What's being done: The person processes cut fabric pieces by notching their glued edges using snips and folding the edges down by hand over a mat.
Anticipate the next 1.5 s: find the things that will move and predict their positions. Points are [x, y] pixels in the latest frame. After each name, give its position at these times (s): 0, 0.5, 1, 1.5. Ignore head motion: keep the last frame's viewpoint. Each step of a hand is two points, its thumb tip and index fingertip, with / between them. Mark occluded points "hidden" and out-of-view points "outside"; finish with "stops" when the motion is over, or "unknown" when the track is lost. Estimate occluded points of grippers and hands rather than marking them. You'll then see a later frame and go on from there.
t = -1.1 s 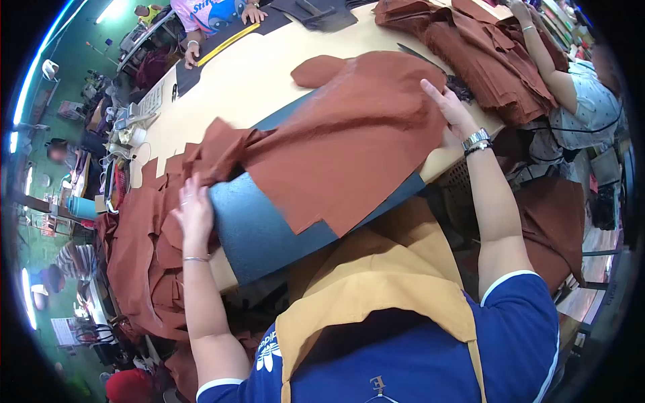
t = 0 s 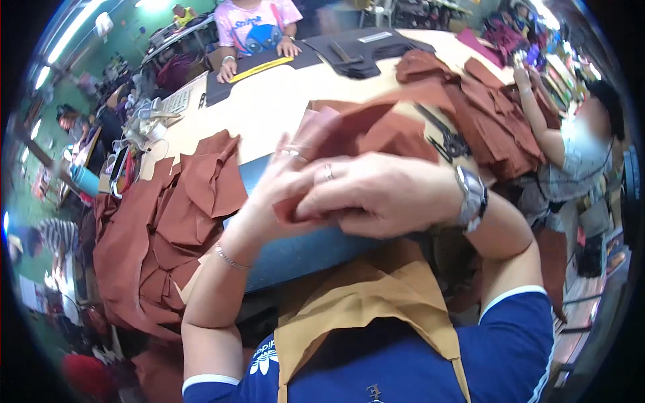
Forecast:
rust-brown cut fabric piece: [368, 131] [301, 231] [299, 136] [287, 150]
left hand: [335, 213]/[348, 155] [214, 253]/[204, 217] [225, 157]/[223, 159] [259, 178]/[275, 171]
right hand: [337, 216]/[302, 214] [428, 205]/[421, 194] [399, 72]/[398, 69] [440, 141]/[439, 132]

